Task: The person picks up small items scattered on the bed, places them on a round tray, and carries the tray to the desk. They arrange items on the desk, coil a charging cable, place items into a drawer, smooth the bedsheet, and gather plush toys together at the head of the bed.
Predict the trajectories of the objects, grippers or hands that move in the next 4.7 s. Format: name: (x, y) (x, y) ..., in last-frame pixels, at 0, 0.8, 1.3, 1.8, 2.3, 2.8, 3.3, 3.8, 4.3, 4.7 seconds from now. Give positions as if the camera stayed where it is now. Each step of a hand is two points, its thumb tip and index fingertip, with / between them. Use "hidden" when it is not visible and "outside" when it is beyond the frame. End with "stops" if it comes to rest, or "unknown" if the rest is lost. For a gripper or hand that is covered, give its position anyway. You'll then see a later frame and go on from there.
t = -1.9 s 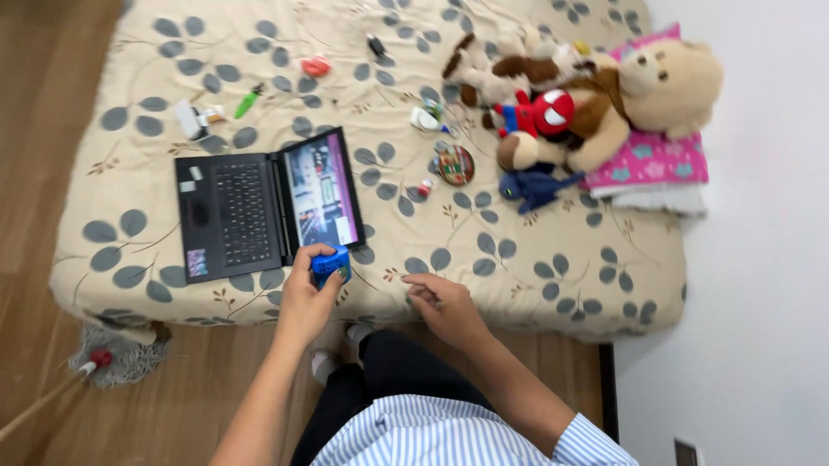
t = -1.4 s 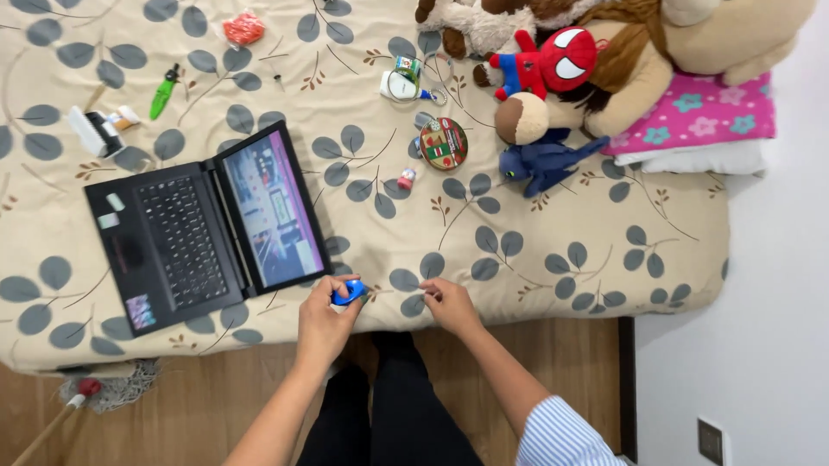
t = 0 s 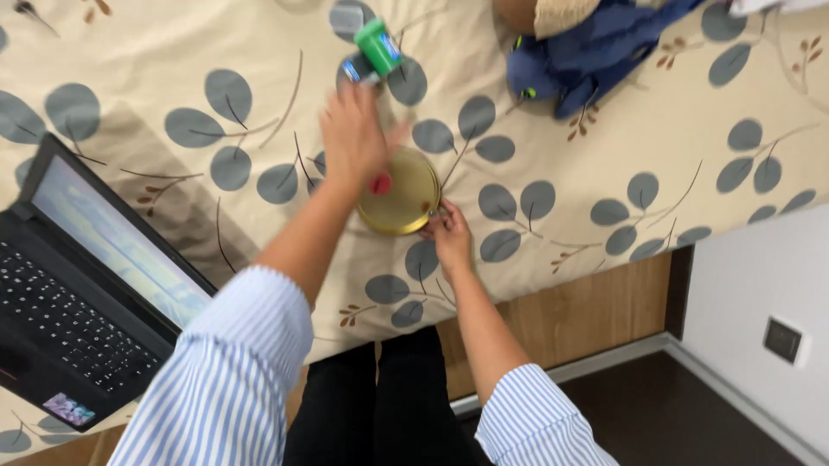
round gold tin tray: (399, 192) (394, 201) (395, 199) (395, 199) (395, 199) (395, 199) (395, 199) (404, 237) outside outside
paint jar with red lid: (381, 184) (381, 184) (381, 184) (381, 184) (381, 184) (381, 184) (381, 184) (392, 209) outside outside
paint jar with blue lid: (359, 70) (410, 183) (402, 183) (402, 183) (402, 183) (402, 183) (402, 183) (428, 207) outside outside
paint jar with green lid: (378, 47) (367, 166) (361, 235) (379, 211) (379, 224) (379, 224) (379, 224) (391, 256) outside outside
paint jar with green lid: hidden hidden hidden hidden outside (455, 209) (414, 219) (431, 259) outside outside
white glue bottle with blue cap: outside outside outside outside (288, 33) (293, 206) (359, 242) (351, 279) outside outside
green and white bangle: outside outside outside outside (252, 31) (305, 88) stops
left hand: (409, 117)/(368, 89) (399, 55)/(392, 57) (371, 245)/(356, 212) (412, 214)/(379, 192) (327, 139)/(316, 85) (333, 219)/(314, 209) (382, 229)/(366, 215) (386, 258)/(360, 232) outside outside
right hand: (434, 214)/(439, 198) (430, 204)/(417, 161) (451, 112)/(438, 80) outside (331, 42)/(319, 21) (455, 222)/(443, 219) (450, 212)/(450, 177) (445, 231)/(428, 204) outside outside

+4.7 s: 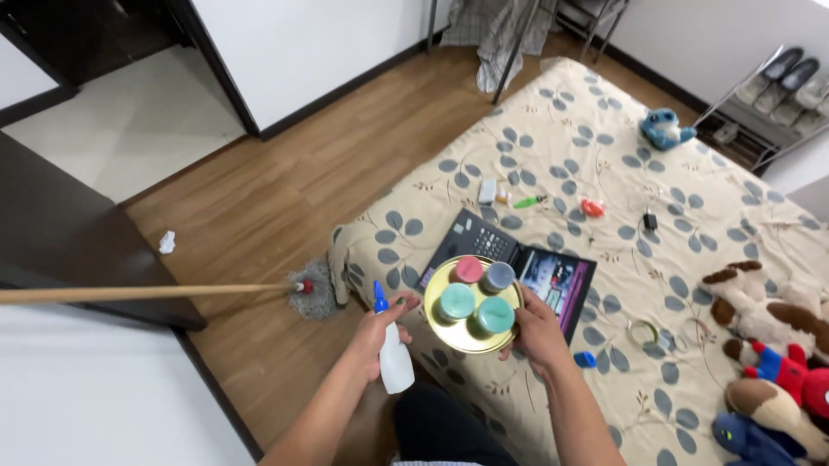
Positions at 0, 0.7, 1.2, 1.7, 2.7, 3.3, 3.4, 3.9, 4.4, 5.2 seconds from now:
round gold tin tray: (473, 304) (379, 65) (344, 7) (375, 13) (558, 61) outside outside outside outside outside
paint jar with red lid: (469, 269) (369, 35) outside outside (563, 48) outside outside outside outside outside
paint jar with blue lid: (499, 276) (401, 42) outside (405, 16) (566, 73) outside outside outside outside outside
paint jar with green lid: (456, 302) (362, 56) outside outside (551, 49) outside outside outside outside outside
paint jar with green lid: (494, 316) (395, 49) outside (383, 3) (567, 57) outside outside outside outside outside
white glue bottle with blue cap: (391, 344) (328, 108) (300, 32) (333, 34) (517, 60) outside outside outside outside outside
paint jar with white lid: (505, 197) (505, 197) (505, 197) (505, 197) (509, 205) outside outside outside outside outside
left hand: (406, 302)/(414, 294) (339, 71)/(355, 51) (317, 12)/(337, 3) (360, 21)/(371, 24) (536, 59)/(546, 60) outside outside outside outside outside
right hand: (508, 308)/(496, 279) (427, 46)/(422, 50) (430, 78)/(432, 83) (410, 111)/(415, 119) (501, 210)/(501, 207) outside outside outside outside outside

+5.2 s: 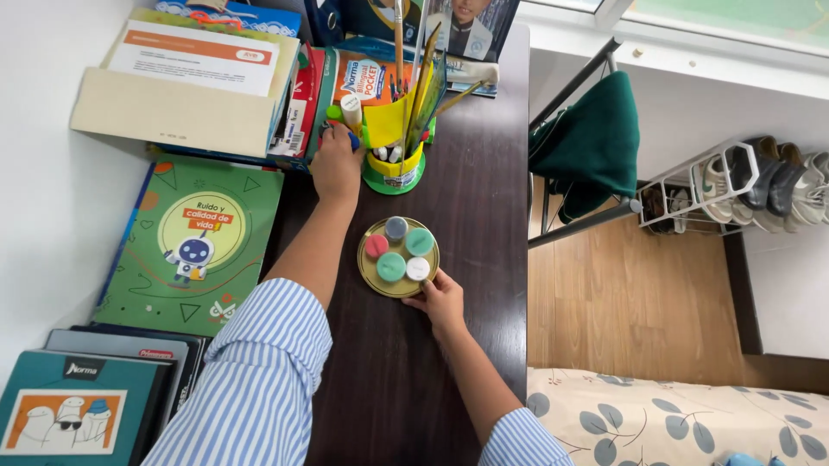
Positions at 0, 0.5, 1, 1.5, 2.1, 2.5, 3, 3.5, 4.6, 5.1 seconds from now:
round gold tin tray: (398, 258) (338, 234) (303, 229) stops
paint jar with red lid: (376, 246) (313, 223) (272, 218) stops
paint jar with blue lid: (396, 229) (324, 206) (289, 199) stops
paint jar with green lid: (390, 267) (326, 241) (288, 233) stops
paint jar with green lid: (418, 242) (348, 212) (309, 205) stops
paint jar with white lid: (417, 268) (353, 238) (317, 230) stops
left hand: (361, 147)/(345, 137) (299, 186)/(296, 170) (278, 359)/(278, 340) outside outside outside outside outside outside unknown
right hand: (424, 280)/(426, 263) (372, 247)/(380, 233) (348, 288)/(357, 272) outside outside outside outside outside outside outside

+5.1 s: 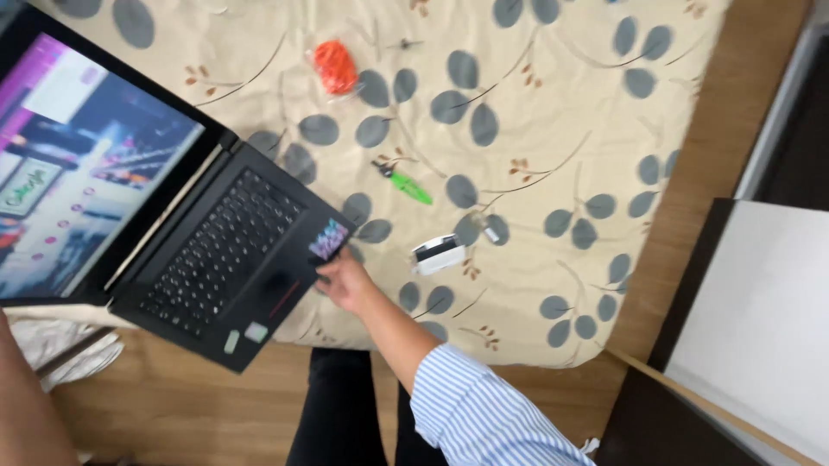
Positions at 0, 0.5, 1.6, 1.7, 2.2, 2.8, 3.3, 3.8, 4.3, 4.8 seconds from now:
black laptop: (162, 214) (143, 194) stops
green drawing compass: (404, 183) (404, 183) (368, 80) (356, 83) (330, 185) outside outside outside outside outside
white hole punch: (438, 254) (438, 254) (438, 254) (433, 249) (468, 253) outside outside outside outside outside
small bag of orange pieces: (334, 67) (334, 67) (333, 58) (326, 62) (432, 180) stops
small clear vial: (490, 232) (470, 213) (493, 183) (496, 195) (513, 271) outside outside outside outside outside
right hand: (314, 270)/(325, 242) (480, 220)/(469, 203) (478, 193)/(472, 188) (449, 261)/(443, 248) (489, 269)/(486, 256) outside outside outside outside outside

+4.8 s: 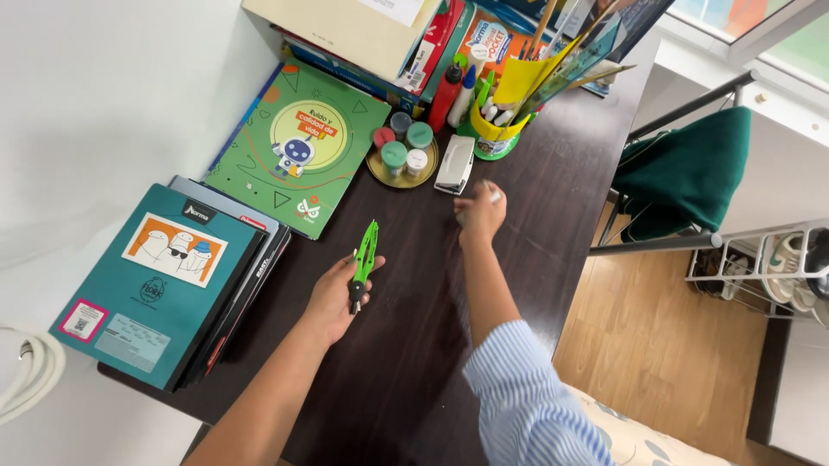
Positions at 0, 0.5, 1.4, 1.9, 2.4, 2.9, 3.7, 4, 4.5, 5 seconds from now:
green drawing compass: (364, 261) (351, 249) (438, 188) (429, 152) (415, 174) hidden hidden hidden hidden hidden
small clear vial: (495, 197) (415, 161) (411, 161) (411, 161) hidden hidden hidden hidden hidden hidden
left hand: (356, 263)/(366, 256) (356, 248)/(357, 243) (402, 201)/(402, 197) (399, 246)/(394, 235) (407, 290)/(413, 275) outside outside outside unknown
right hand: (481, 187)/(486, 185) (414, 170)/(407, 151) (429, 205)/(426, 191) (423, 163)/(427, 149) (427, 291)/(432, 267) outside outside outside unknown

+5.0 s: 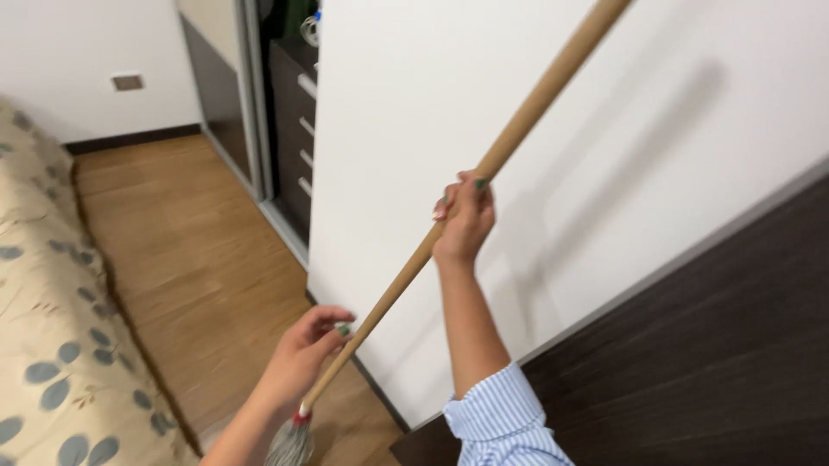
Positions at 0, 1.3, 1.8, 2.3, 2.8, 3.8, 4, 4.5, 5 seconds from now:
mop with wooden handle: (434, 239) hidden hidden hidden hidden (290, 454) stops
left hand: (343, 333)/(350, 318) outside outside outside outside outside outside outside outside
right hand: (478, 178)/(460, 181) (24, 254)/(63, 224) outside outside outside outside outside outside outside

